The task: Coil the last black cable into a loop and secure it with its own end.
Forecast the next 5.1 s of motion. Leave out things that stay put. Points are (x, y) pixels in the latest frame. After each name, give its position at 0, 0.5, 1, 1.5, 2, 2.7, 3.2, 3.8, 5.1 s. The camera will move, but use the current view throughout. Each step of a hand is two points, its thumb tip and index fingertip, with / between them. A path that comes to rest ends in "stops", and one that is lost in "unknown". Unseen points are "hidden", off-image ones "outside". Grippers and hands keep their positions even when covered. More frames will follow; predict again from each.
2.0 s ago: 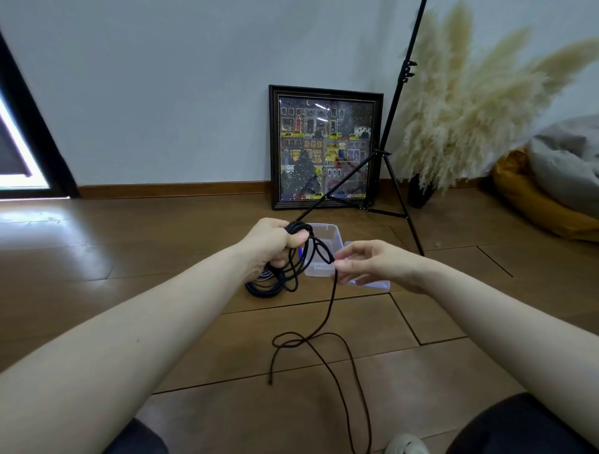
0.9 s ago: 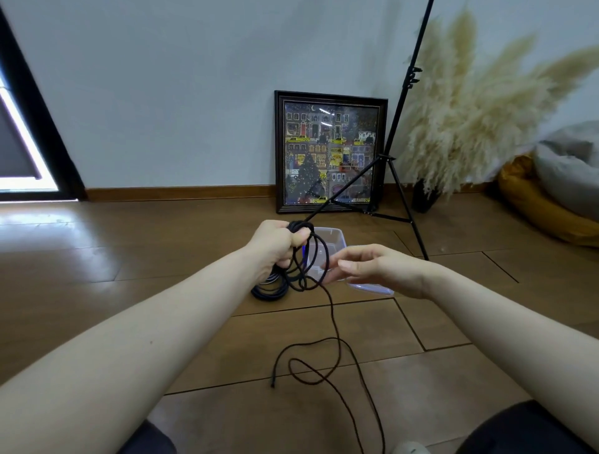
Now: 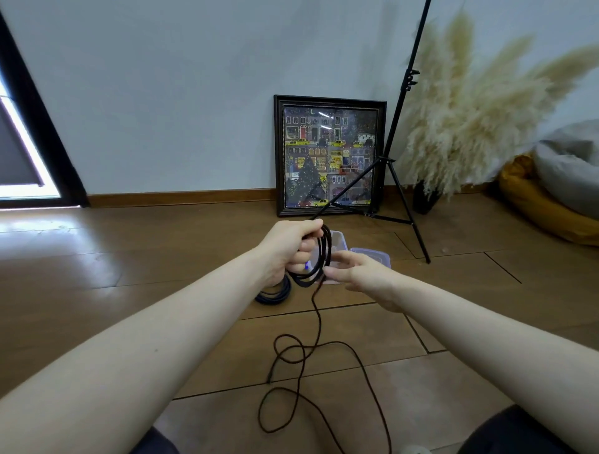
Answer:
long black cable: (318, 255) (283, 238) (267, 241) (289, 274) (308, 291) (316, 287) (318, 278) (326, 286) (326, 271)
left hand: (319, 220)/(318, 235) (268, 212)/(268, 222) (252, 221)/(255, 229) (298, 236)/(302, 247) (333, 259)/(333, 276) (333, 265)/(334, 268) (331, 253)/(328, 256) (342, 246)/(318, 258) (330, 239)/(328, 254)
right hand: (321, 271)/(318, 259) (375, 251)/(379, 260) (390, 263)/(395, 266) (359, 272)/(363, 279) (341, 256)/(347, 261) (330, 282)/(332, 261) (344, 287)/(325, 262) (335, 282)/(319, 259) (351, 266)/(342, 264)

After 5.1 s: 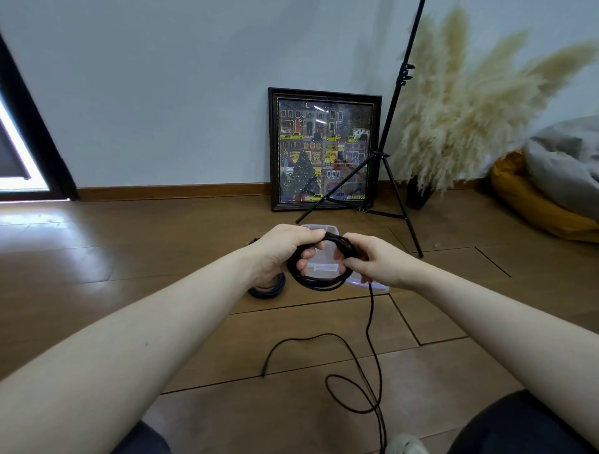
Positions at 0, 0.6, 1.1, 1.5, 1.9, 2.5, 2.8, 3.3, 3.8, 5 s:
long black cable: (321, 264) (315, 248) (306, 252) (300, 250) (292, 247) (288, 247) (286, 248) (288, 244) (258, 236) (318, 286)
left hand: (325, 232)/(323, 247) (307, 215)/(306, 228) (296, 221)/(297, 236) (288, 219)/(290, 232) (278, 219)/(281, 231) (274, 220)/(277, 226) (268, 220)/(274, 227) (269, 216)/(274, 225) (234, 224)/(243, 220) (319, 247)/(319, 263)
right hand: (346, 259)/(336, 257) (350, 246)/(345, 253) (365, 231)/(372, 207) (360, 239)/(355, 220) (379, 225)/(368, 240) (369, 263)/(362, 274) (375, 267)/(363, 278) (368, 241)/(373, 251) (395, 240)/(400, 246) (319, 240)/(325, 257)

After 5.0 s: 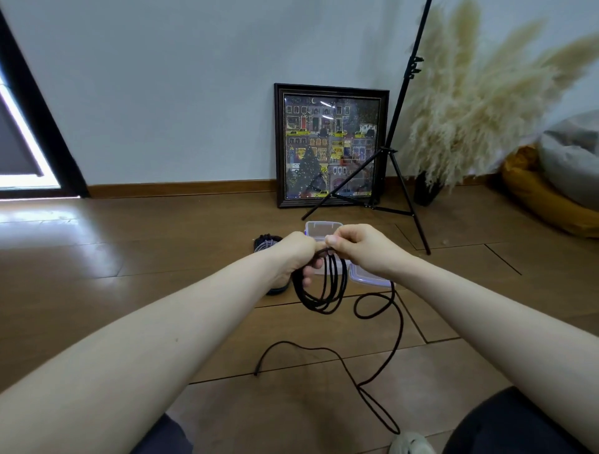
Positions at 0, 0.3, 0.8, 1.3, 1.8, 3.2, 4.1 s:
long black cable: (323, 283) (325, 282) (329, 264) (332, 247) (340, 247) (326, 237) (250, 234)
left hand: (323, 243)/(324, 259) (334, 230)/(329, 252) (346, 231)/(341, 233) (318, 201)/(314, 226) (338, 213)/(339, 232) (303, 201)/(308, 216) (223, 221)/(228, 220)
right hand: (323, 236)/(330, 253) (336, 244)/(339, 240) (347, 225)/(331, 252) (347, 217)/(350, 239) (357, 215)/(359, 237) (346, 236)/(344, 228) (394, 221)/(400, 222)

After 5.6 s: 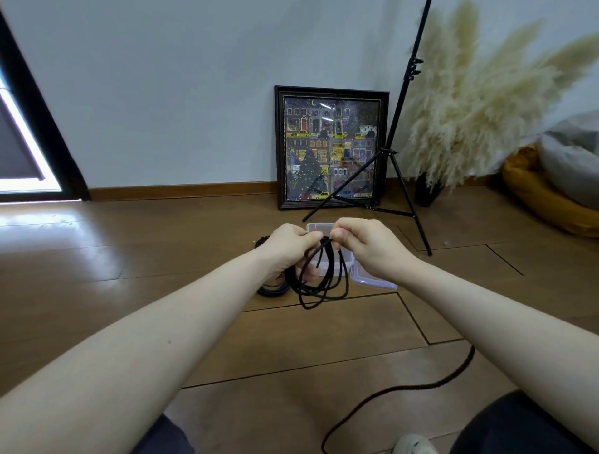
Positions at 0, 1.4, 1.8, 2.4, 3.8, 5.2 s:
long black cable: (318, 273) (330, 258) (324, 251) (334, 255) (267, 229) (322, 273)
left hand: (320, 232)/(317, 249) (335, 219)/(323, 235) (319, 220)/(316, 232) (328, 224)/(335, 224) (247, 202)/(252, 200) (331, 233)/(332, 237)
right hand: (331, 229)/(338, 248) (333, 242)/(337, 257) (344, 248)/(335, 244) (353, 242)/(341, 241) (374, 233)/(376, 232) (338, 224)/(341, 245)

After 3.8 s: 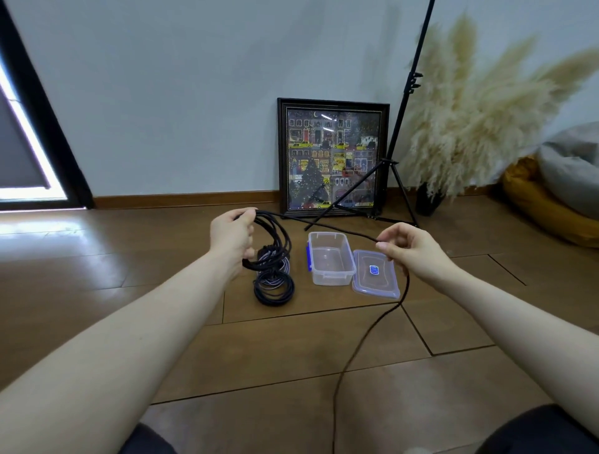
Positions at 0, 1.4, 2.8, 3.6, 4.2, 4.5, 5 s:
long black cable: (271, 240) (325, 283) (328, 266) (329, 263) (326, 259) (328, 261) (326, 256)
left hand: (252, 213)/(257, 211) (334, 244)/(335, 248) (335, 226)/(328, 234) (333, 236)/(333, 224) (319, 214)/(325, 220) (325, 220)/(328, 220) (316, 212)/(323, 214)
right hand: (376, 243)/(379, 242) (342, 235)/(344, 255) (337, 266)/(333, 257) (340, 250)/(335, 250) (338, 264)/(329, 246) (338, 274)/(328, 249) (343, 242)/(325, 228)

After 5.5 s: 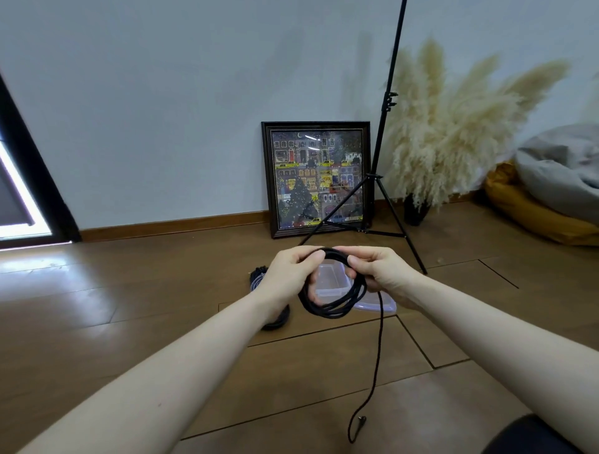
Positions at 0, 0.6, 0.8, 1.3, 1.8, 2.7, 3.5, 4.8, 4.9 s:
long black cable: (332, 285) (307, 270) (275, 263) (229, 274) (263, 283) (319, 298) (319, 285) (316, 277) (316, 279)
left hand: (321, 252)/(333, 251) (289, 235)/(296, 235) (254, 232)/(261, 232) (210, 241)/(216, 242) (256, 244)/(260, 249) (319, 255)/(323, 269) (316, 247)/(319, 250) (299, 237)/(311, 237) (299, 239)/(313, 241)
right hand: (348, 259)/(331, 250) (347, 266)/(340, 262) (362, 265)/(360, 259) (372, 262)/(373, 264) (332, 262)/(336, 270) (329, 244)/(328, 260) (327, 295)/(331, 292) (319, 276)/(317, 270) (318, 275)/(315, 269)

